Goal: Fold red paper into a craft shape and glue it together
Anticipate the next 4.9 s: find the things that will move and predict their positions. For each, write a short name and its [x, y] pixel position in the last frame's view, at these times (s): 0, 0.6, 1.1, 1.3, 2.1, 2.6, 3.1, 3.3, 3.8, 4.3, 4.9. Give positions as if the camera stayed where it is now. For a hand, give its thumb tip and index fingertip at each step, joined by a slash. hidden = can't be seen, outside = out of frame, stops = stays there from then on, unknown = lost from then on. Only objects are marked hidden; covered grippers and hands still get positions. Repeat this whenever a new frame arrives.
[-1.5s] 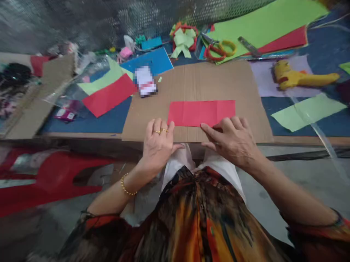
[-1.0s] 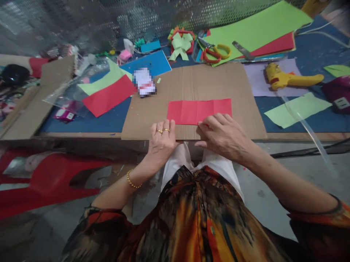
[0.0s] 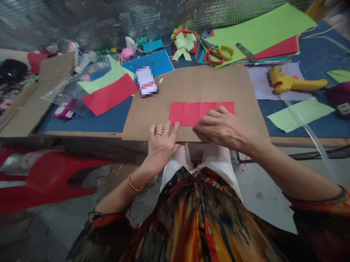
left hand: [177, 140]/[177, 122] [178, 140]/[177, 122] [177, 139]/[177, 123] [178, 139]/[177, 122] [177, 138]/[177, 122] [187, 140]/[179, 124] [188, 141]/[175, 125] [186, 136]/[172, 126] [185, 125]/[175, 126] [176, 126]/[171, 128] [166, 129]/[163, 130]
right hand: [198, 131]/[199, 132] [211, 128]/[212, 132] [223, 126]/[222, 132] [232, 128]/[231, 134] [224, 135]/[216, 128] [206, 142]/[205, 131] [208, 141]/[205, 131] stops

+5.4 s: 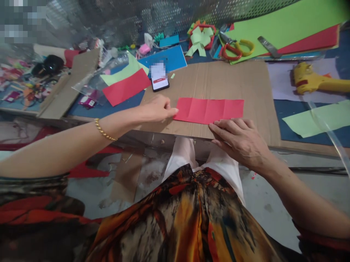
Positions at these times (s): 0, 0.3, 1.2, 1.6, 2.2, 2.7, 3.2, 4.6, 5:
left hand: [174, 113]/[166, 114] [176, 120]/[169, 119] [211, 147]/[208, 121] [204, 141]/[205, 120] [215, 144]/[215, 130] [211, 142]/[216, 130] [211, 141]/[215, 129] [210, 143]/[217, 130] [208, 141]/[214, 132]
right hand: [213, 138]/[209, 128] [213, 138]/[209, 127] [231, 141]/[233, 129] [235, 133]/[232, 132] [234, 138]/[226, 138] [232, 124]/[231, 131] [227, 121]/[230, 126] [229, 123]/[232, 127] [230, 123]/[234, 129]

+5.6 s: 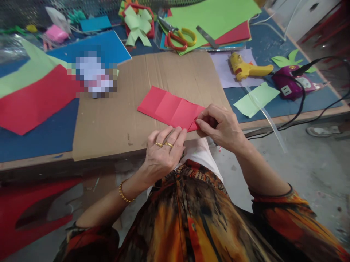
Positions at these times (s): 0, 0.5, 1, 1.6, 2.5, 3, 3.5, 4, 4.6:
right hand: [197, 120]/[199, 125] [196, 121]/[198, 125] [196, 119]/[199, 124] [195, 118]/[199, 123] [196, 119]/[201, 124] [196, 119]/[201, 124] [215, 118]/[213, 121] [195, 141]/[196, 126] [193, 141]/[193, 125]

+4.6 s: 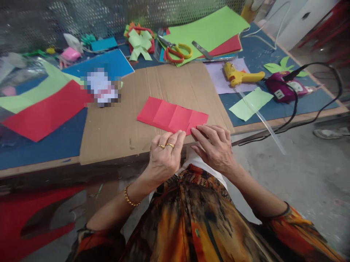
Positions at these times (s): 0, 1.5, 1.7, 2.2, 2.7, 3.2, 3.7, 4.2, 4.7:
left hand: [180, 146]/[183, 131] [178, 147]/[185, 131] [180, 148]/[187, 133] [181, 150]/[187, 133] [181, 148]/[185, 134] [182, 147]/[185, 134] [185, 145]/[186, 132] [190, 145]/[190, 134] [190, 145]/[191, 135]
right hand: [191, 145]/[191, 130] [191, 145]/[190, 127] [196, 136]/[193, 120] [194, 123]/[195, 128] [193, 123]/[197, 128] [193, 123]/[198, 128] [193, 123]/[198, 127] [192, 123]/[196, 125] [204, 133]/[201, 128]

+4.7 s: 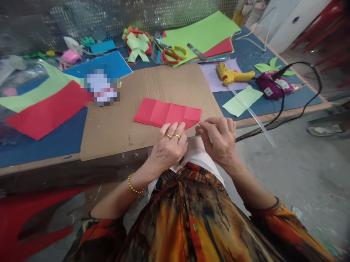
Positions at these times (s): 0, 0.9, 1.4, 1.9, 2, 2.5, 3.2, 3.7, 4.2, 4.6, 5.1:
left hand: [187, 140]/[187, 131] [185, 142]/[187, 130] [187, 141]/[189, 130] [189, 140]/[186, 133] [188, 140]/[186, 133] [187, 142]/[188, 131] [186, 140]/[187, 131] [186, 123]/[183, 128] [187, 126]/[187, 135] [187, 130]/[190, 132] [184, 131]/[186, 134]
right hand: [200, 128]/[197, 124] [189, 137]/[187, 123] [193, 136]/[192, 122] [191, 122]/[198, 125] [191, 123]/[197, 124] [201, 117]/[209, 120] [198, 127]/[191, 123] [196, 143]/[189, 123] [197, 141]/[188, 121] stops

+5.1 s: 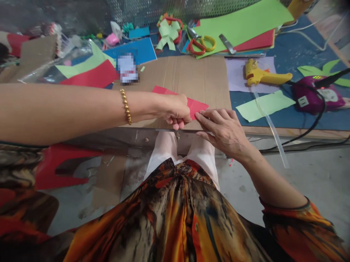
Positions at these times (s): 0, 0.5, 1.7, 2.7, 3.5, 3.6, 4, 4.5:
left hand: [186, 123]/[185, 125] [181, 124]/[180, 125] [189, 131]/[189, 118] [181, 130]/[184, 121] [183, 131]/[186, 124] [186, 132]/[190, 123] [193, 134]/[197, 121] [163, 135]/[165, 122]
right hand: [195, 135]/[193, 115] [195, 135]/[194, 115] [195, 132]/[194, 115] [193, 134]/[191, 115] [190, 135]/[190, 113] [190, 134]/[192, 111] [193, 135]/[192, 109] [193, 134]/[196, 102]

